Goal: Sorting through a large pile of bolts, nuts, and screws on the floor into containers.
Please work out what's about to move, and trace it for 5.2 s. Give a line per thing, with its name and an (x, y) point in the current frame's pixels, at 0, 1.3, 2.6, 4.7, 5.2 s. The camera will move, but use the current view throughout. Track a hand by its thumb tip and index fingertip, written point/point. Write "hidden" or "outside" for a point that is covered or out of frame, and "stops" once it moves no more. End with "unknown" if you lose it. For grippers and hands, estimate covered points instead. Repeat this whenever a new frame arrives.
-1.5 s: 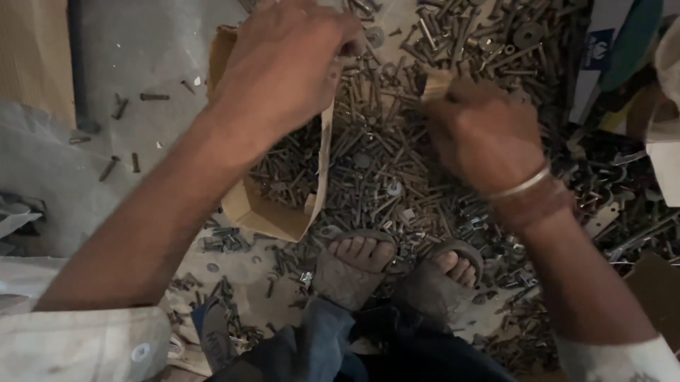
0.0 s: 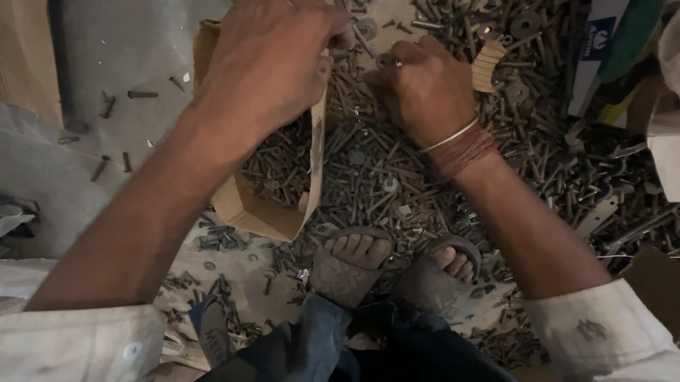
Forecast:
left hand: (323, 59)/(342, 28) (357, 47)/(352, 21) (341, 48)/(342, 38) (328, 23)/(336, 6) (315, 30)/(318, 17)
right hand: (379, 82)/(377, 77) (396, 135)/(396, 100) (401, 175)/(373, 149) unknown

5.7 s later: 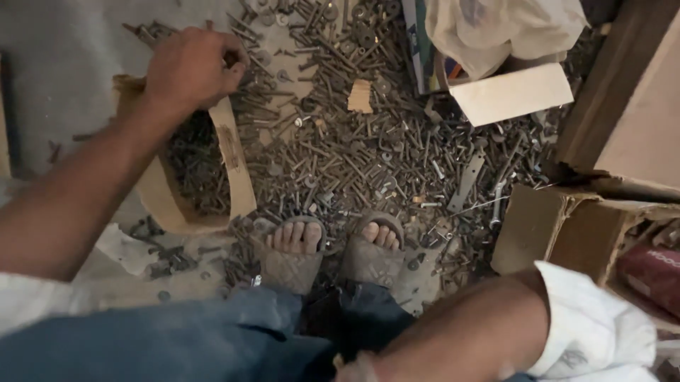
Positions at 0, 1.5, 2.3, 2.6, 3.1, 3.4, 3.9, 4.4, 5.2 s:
left hand: (239, 67)/(238, 56) (371, 152)/(373, 141) (374, 168)/(376, 159) (378, 169)/(388, 175) (366, 167)/(368, 189) (368, 162)/(366, 185) (365, 163)/(363, 185) stops
right hand: outside (448, 160)/(451, 153) (443, 160)/(448, 151) (407, 179)/(410, 174) (447, 163)/(448, 145) (400, 190)/(398, 170) (443, 155)/(445, 141) (395, 183)/(397, 176) (433, 167)/(435, 155)

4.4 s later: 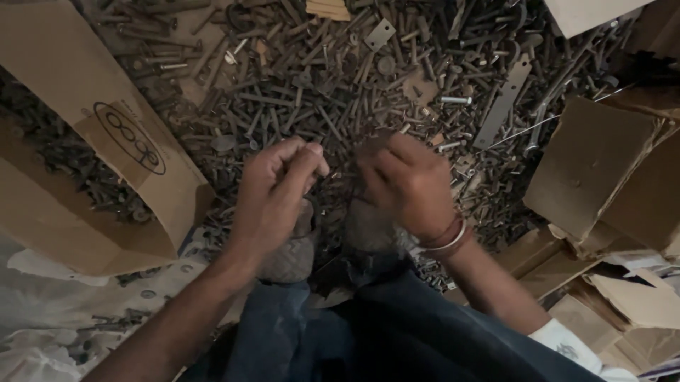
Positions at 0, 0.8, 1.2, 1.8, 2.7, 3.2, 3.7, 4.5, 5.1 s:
left hand: (314, 150)/(319, 180) (310, 148)/(314, 176) (307, 146)/(310, 175) (307, 149)/(312, 177) (288, 143)/(295, 170) (256, 122)/(273, 148) (244, 122)/(263, 148) (238, 117)/(258, 144) (273, 130)/(287, 157)
right hand: (364, 161)/(366, 153) (418, 130)/(421, 113) (385, 114)/(356, 83) (398, 93)/(383, 69) (330, 118)/(303, 92) (344, 106)/(333, 80) (402, 117)/(390, 105) (409, 81)/(397, 70) (363, 79)/(364, 67)

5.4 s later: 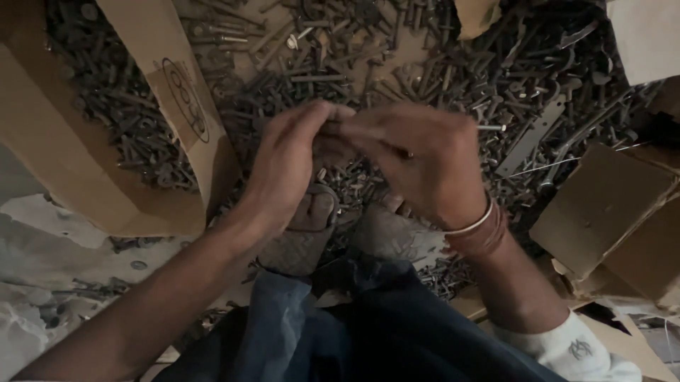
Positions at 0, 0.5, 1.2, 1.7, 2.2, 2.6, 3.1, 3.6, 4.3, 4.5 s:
left hand: (319, 106)/(349, 116) (325, 112)/(347, 126) (328, 119)/(352, 122) (332, 122)/(353, 122) (333, 123)/(355, 123) (335, 125)/(354, 125) (328, 113)/(355, 113) (339, 117)/(357, 137) (346, 125)/(353, 144) (347, 127)/(354, 144)
right hand: (368, 131)/(362, 121) (413, 78)/(416, 63) (413, 63)/(408, 48) (431, 64)/(417, 45) (419, 64)/(422, 43) (415, 67)/(426, 59) (403, 90)/(400, 78) (421, 52)/(433, 18) (417, 55)/(419, 28) (442, 12)/outside

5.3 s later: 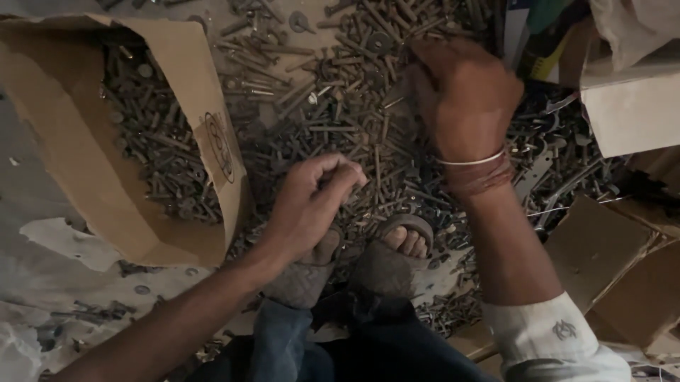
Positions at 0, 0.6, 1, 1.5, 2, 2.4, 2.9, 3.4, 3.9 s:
handful of small metal nuts and fasteners: hidden (333, 178) (345, 189) (346, 185) stops
left hand: (352, 171)/(359, 185) (331, 149)/(356, 166) (350, 168)/(362, 177) (353, 168)/(363, 174) stops
right hand: (415, 69)/(416, 41) (382, 115)/(391, 107) (408, 76)/(406, 28) (453, 40)/(452, 5) (400, 141)/(389, 118) (454, 51)/(456, 15) (459, 63)/(482, 0) (460, 58)/(461, 6) (483, 29)/outside

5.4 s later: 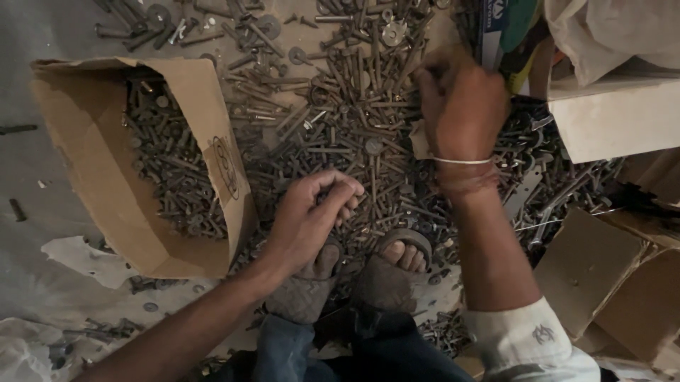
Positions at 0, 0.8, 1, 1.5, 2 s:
left hand: (348, 187)/(359, 193) (337, 177)/(357, 186) (348, 185)/(360, 194) stops
right hand: (417, 72)/(429, 65) (419, 49)/outside (402, 70)/(402, 30) (429, 65)/(430, 52) (409, 8)/outside

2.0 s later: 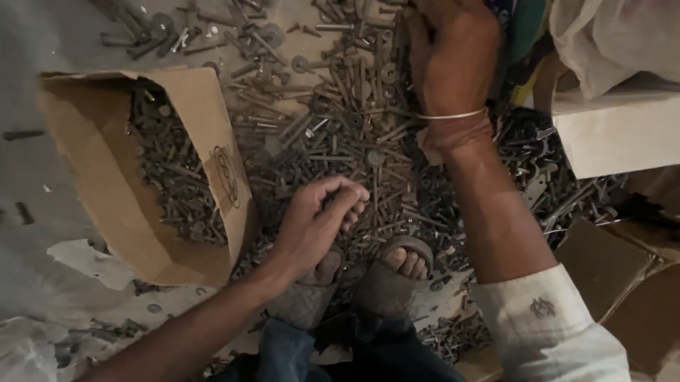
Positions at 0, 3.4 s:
handful of small metal nuts and fasteners: (346, 211) (327, 190)
left hand: (355, 191)/(364, 199) (335, 167)/(338, 193)
right hand: (414, 15)/outside outside

